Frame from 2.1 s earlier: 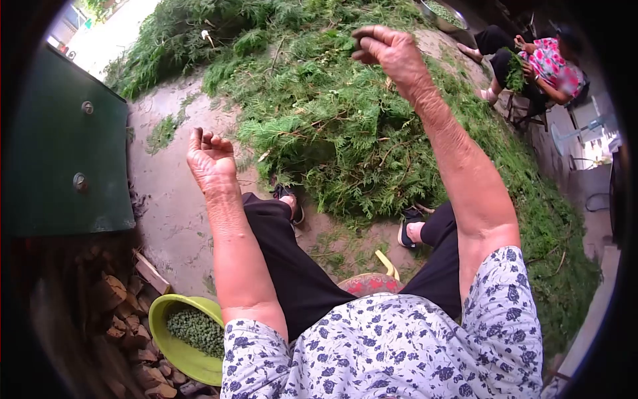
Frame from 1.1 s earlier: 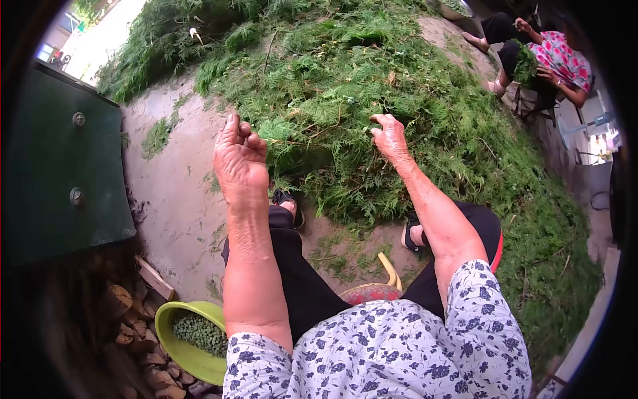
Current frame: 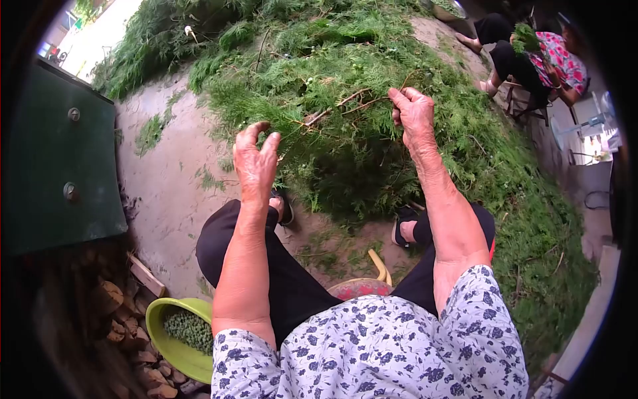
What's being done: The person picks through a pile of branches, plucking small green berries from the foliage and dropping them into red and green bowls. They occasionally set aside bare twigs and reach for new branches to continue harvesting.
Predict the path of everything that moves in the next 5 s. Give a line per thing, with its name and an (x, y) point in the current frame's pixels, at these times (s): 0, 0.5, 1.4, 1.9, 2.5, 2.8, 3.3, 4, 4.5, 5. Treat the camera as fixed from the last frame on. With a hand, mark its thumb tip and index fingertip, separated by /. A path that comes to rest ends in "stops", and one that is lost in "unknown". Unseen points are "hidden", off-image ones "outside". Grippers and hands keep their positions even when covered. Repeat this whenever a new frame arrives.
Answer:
leafy cypress branch: (334, 110) (340, 131) (330, 113) (444, 157) (443, 190) (441, 192) (431, 196) (417, 202) (406, 205) (417, 185)
left hand: (273, 134)/(258, 123) (303, 140)/(313, 146) (244, 138)/(259, 121) (348, 174)/(352, 159) (366, 175)/(370, 177) (345, 174)/(354, 174) (423, 199)/(422, 191) (397, 186)/(392, 186) (326, 169)/(324, 163) (333, 193)/(335, 186)
right hand: (391, 90)/(396, 104) (386, 111)/(386, 119) (379, 181)/(375, 176) (438, 210)/(435, 195) (437, 238)/(431, 227) (437, 247)/(435, 238) (432, 249)/(429, 240) (428, 249)/(419, 242) (433, 254)/(431, 247) (429, 233)/(428, 230)

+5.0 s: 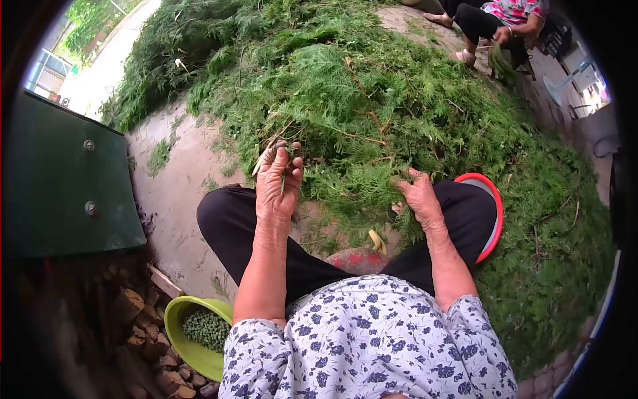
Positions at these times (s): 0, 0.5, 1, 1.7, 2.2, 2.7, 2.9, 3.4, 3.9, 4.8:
leafy cypress branch: (364, 135) (374, 122) (385, 132) (379, 141) (385, 137) (378, 139) (378, 132) (346, 134) (341, 148) (397, 128)
handful of small green berries: hidden (349, 172) (347, 171) (343, 169) (338, 172) (329, 183) (326, 188) hidden hidden (274, 151)
left hand: (279, 148)/(282, 145) (354, 179)/(341, 155) (340, 170)/(345, 168) (335, 167)/(339, 160) (329, 169)/(335, 161) (352, 187)/(351, 183) (321, 181)/(322, 177) (340, 120)/(340, 118) (356, 120)/(354, 121) (263, 130)/(273, 130)
right hand: (394, 181)/(394, 180) (361, 168)/(366, 154) (369, 171)/(374, 159) (365, 175)/(370, 172) (366, 178)/(374, 164) (364, 183)/(373, 167) (377, 182)/(383, 166) (370, 194)/(376, 184) (368, 198)/(373, 184) (411, 152)/(410, 165)

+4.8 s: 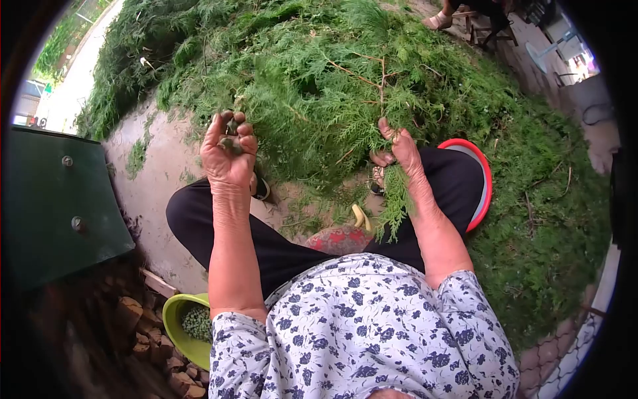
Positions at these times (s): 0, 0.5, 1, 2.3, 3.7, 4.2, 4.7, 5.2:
leafy cypress branch: (364, 95) (376, 94) (343, 108) (350, 126) (281, 116) (322, 108) (370, 108) (386, 98)
handful of small green berries: (230, 136) hidden hidden hidden hidden hidden hidden (269, 186)
left hand: (216, 116)/(227, 114) (304, 162)/(317, 178) (257, 139)/(264, 130) (284, 153)/(290, 169) (260, 116)/(259, 112) (347, 130)/(339, 124) (335, 172)/(335, 170) (254, 162)/(268, 161)
right hand: (382, 119)/(382, 133) (400, 97)/(389, 115) (376, 135)/(378, 149) (377, 152)/(374, 150) (352, 161)/(355, 134) (332, 142)/(326, 137) (363, 119)/(360, 115) (394, 92)/(392, 90)

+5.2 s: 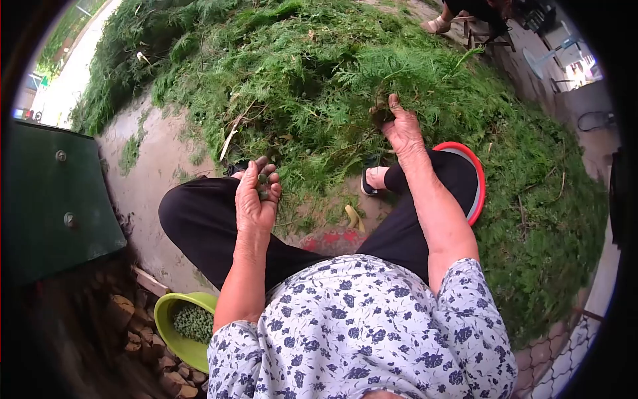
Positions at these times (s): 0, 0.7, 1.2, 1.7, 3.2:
leafy cypress branch: (384, 100) (421, 100) (431, 87) (450, 88) (351, 60)
handful of small green berries: (264, 186) (341, 137) (357, 141) (509, 147) hidden
left hand: (250, 161)/(264, 160) (320, 111)/(347, 110) (355, 121)/(360, 125) (517, 130)/(509, 137) (326, 100)/(322, 92)
right hand: (392, 95)/(390, 93) (460, 83)/(448, 84) (470, 85)/(452, 83) (452, 84)/(443, 90) (487, 90)/(476, 83)

